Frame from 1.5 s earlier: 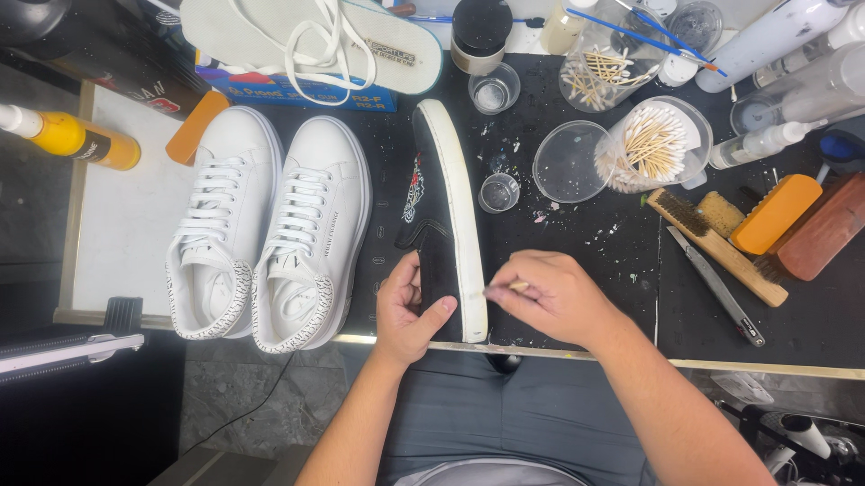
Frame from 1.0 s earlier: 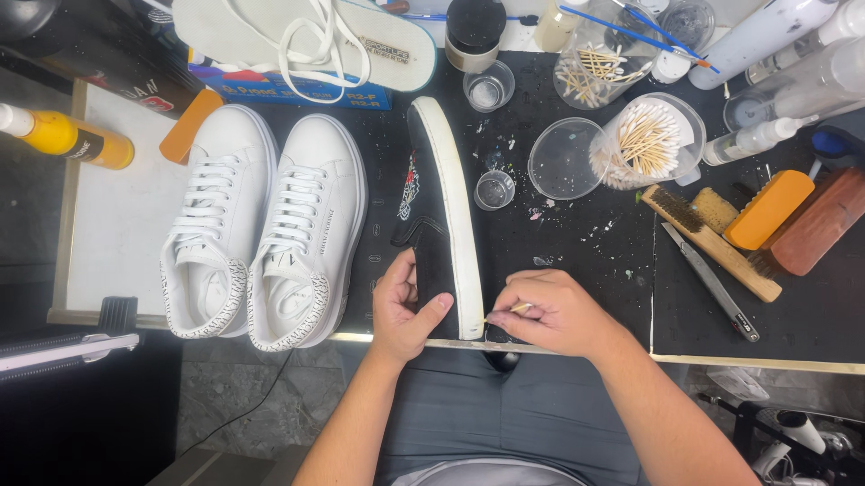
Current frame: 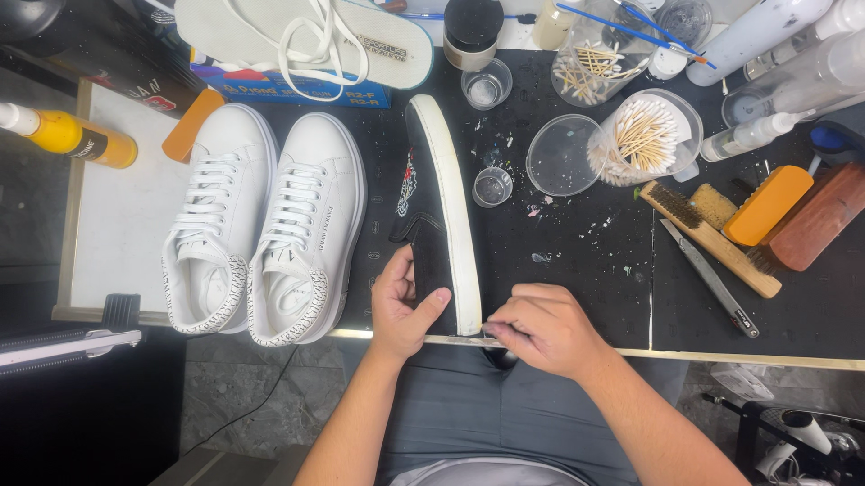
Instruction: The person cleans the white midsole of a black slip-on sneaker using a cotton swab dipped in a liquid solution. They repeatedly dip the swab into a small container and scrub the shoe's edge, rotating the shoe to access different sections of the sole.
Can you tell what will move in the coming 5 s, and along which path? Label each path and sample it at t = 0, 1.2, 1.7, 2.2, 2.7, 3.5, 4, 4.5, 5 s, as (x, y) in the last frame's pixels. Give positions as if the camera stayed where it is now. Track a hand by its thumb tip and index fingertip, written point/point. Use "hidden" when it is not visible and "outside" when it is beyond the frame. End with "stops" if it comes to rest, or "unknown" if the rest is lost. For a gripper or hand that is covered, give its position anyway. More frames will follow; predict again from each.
wooden cotton swab: (484, 328) (527, 169) (498, 185) (534, 287) (514, 297) (514, 301) (515, 305) (516, 309) (517, 297)
left hand: (446, 290)/(436, 244) (448, 292)/(435, 245) (448, 292)/(436, 245) (445, 285)/(433, 239) (452, 266)/(439, 221) stops
right hand: (488, 328)/(497, 321) (518, 179)/(525, 173) (494, 195)/(493, 184) (545, 294)/(542, 285) (524, 303)/(518, 291) (521, 304)/(513, 293) (522, 303)/(515, 294) (519, 307)/(518, 299) (519, 299)/(518, 288)

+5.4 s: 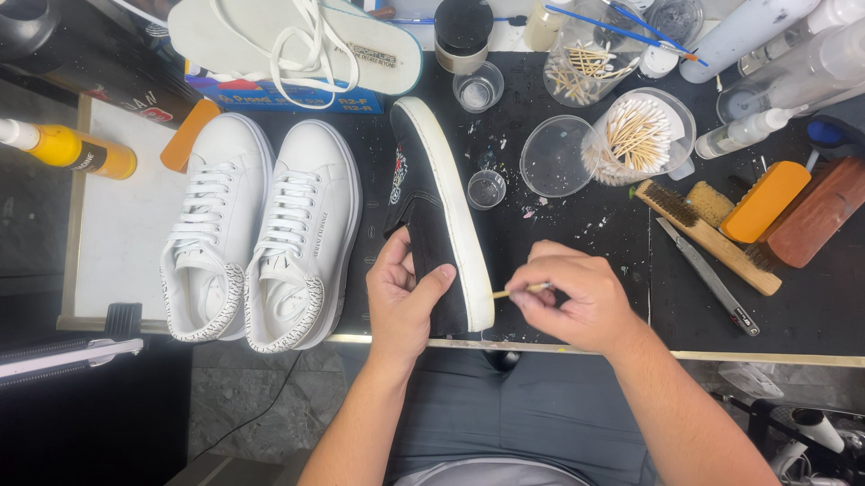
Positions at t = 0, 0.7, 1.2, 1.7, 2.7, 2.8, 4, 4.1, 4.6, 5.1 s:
wooden cotton swab: (515, 290) (515, 303) (514, 315) (510, 294) (515, 316) (532, 295) (513, 305) (511, 307) (512, 307) (509, 301)
right hand: (515, 301)/(514, 292) (514, 306)/(510, 295) (518, 314)/(515, 304) (511, 304)/(509, 296) (521, 316)/(520, 307) (531, 291)/(532, 281) (518, 306)/(516, 288) (513, 308)/(514, 289) (512, 313)/(517, 293) (507, 302)/(512, 283)

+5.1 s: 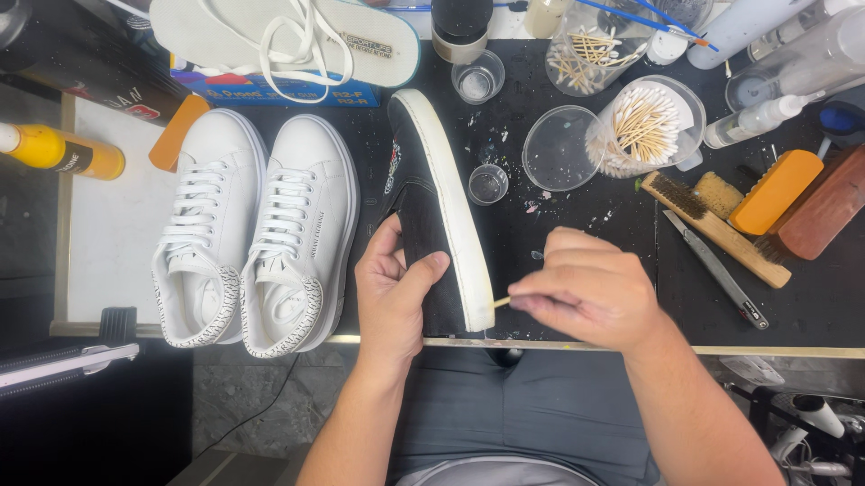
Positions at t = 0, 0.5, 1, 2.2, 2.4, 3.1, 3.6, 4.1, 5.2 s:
black slip-on sneaker: (434, 212) (436, 212) (436, 213) (435, 213) (435, 214) (429, 229) (432, 236) (432, 236) (434, 254)
wooden cotton swab: (514, 298) (514, 295) (514, 291) (510, 311) (513, 311) (559, 257) (549, 231) (498, 178) (492, 207)
left hand: (441, 256)/(432, 211) (442, 260)/(432, 214) (440, 261)/(431, 214) (441, 260)/(431, 215) (439, 261)/(430, 216) (438, 296)/(424, 244) (445, 302)/(434, 261) (456, 303)/(447, 274) (445, 334)/(439, 296)
right hand: (512, 299)/(516, 280) (515, 300)/(516, 282) (515, 295)/(516, 279) (514, 308)/(517, 296) (514, 312)/(519, 298) (568, 258)/(562, 253) (554, 234)/(556, 224) (492, 183)/(500, 180) (493, 214)/(489, 201)

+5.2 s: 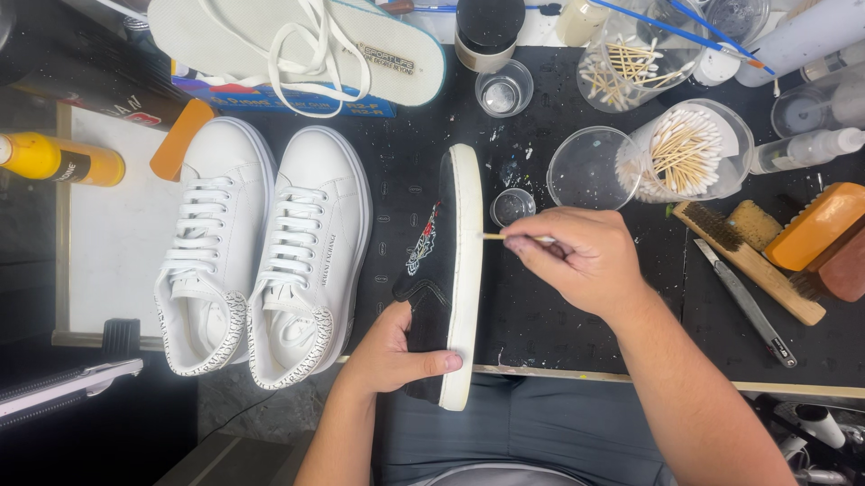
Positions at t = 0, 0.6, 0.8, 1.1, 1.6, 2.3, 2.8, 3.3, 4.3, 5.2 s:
black slip-on sneaker: (445, 275) (441, 276) (445, 273) (443, 275) (442, 273) (439, 275) (440, 276) (495, 274) (474, 306) (441, 312)
wooden cotton swab: (511, 238) (505, 242) (512, 230) (501, 228) (499, 287) (499, 322) (502, 315) hidden hidden (548, 183)
left hand: (455, 363)/(449, 319) (453, 363)/(452, 314) (454, 362)/(458, 314) (454, 362)/(458, 311) (444, 371)/(452, 307) (440, 367)/(452, 301) (442, 366)/(452, 304) (489, 436)/(485, 338) (378, 348)/(422, 327) (379, 256)/(411, 252)
right hand: (511, 245)/(508, 231) (509, 244)/(503, 234) (513, 237)/(508, 226) (504, 238)/(501, 228) (496, 293)/(494, 285) (496, 327)/(497, 319) (499, 327)/(499, 318) (614, 251)/(582, 239) (580, 292)/(571, 315) (568, 198)/(570, 190)

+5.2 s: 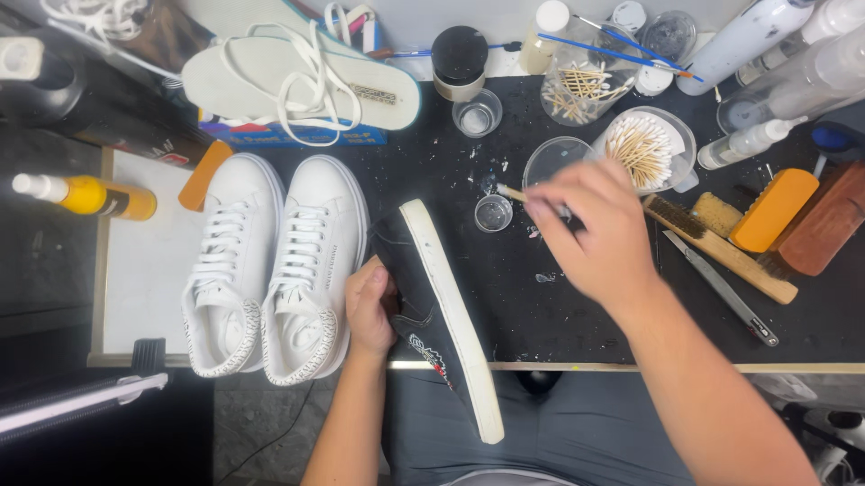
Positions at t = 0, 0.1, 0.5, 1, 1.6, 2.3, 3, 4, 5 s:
wooden cotton swab: (522, 197) (501, 140) (493, 106) (523, 122) stops
wooden cotton swab: hidden hidden hidden hidden hidden (629, 143) hidden (498, 206) (479, 274)
left hand: (376, 270)/(406, 266) (387, 275)/(410, 257) (388, 278)/(411, 277) (392, 279)/(412, 283) (403, 283)/(419, 275) (403, 282)/(404, 294) (409, 278)/(409, 281) (408, 279)/(404, 289) (419, 305)/(413, 259)
right hand: (532, 206)/(532, 198) (514, 150)/(518, 142) (508, 108)/(510, 101) (588, 103)/(597, 78) (614, 163)/(617, 153) (620, 161)/(626, 145) (665, 121)/(677, 113) (513, 216)/(512, 206) (485, 281)/(478, 268)

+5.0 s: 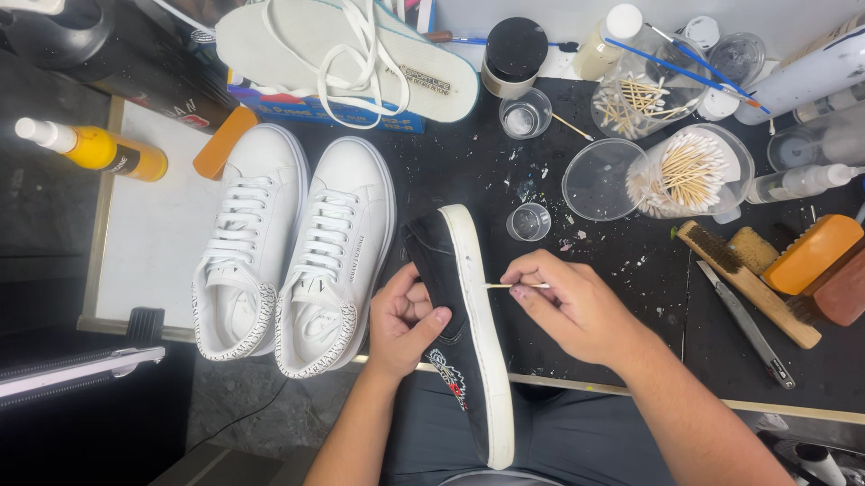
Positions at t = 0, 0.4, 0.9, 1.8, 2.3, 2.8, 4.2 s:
black slip-on sneaker: (461, 333) (455, 348) (455, 349) (454, 349) (453, 350) (453, 352) (468, 357)
wooden cotton swab: (514, 285) (510, 299) (511, 291) (512, 275) (505, 277) (489, 297) (523, 283)
left hand: (444, 309)/(441, 260) (435, 319)/(439, 267) (437, 322)/(441, 270) (436, 324)/(441, 271) (434, 323)/(439, 270) (435, 323)/(439, 270) (457, 315)/(462, 283)
right hand: (519, 293)/(512, 279) (506, 306)/(502, 293) (501, 301)/(500, 289) (503, 283)/(504, 277) (502, 284)/(499, 276) (500, 295)/(494, 288) (520, 287)/(520, 279)

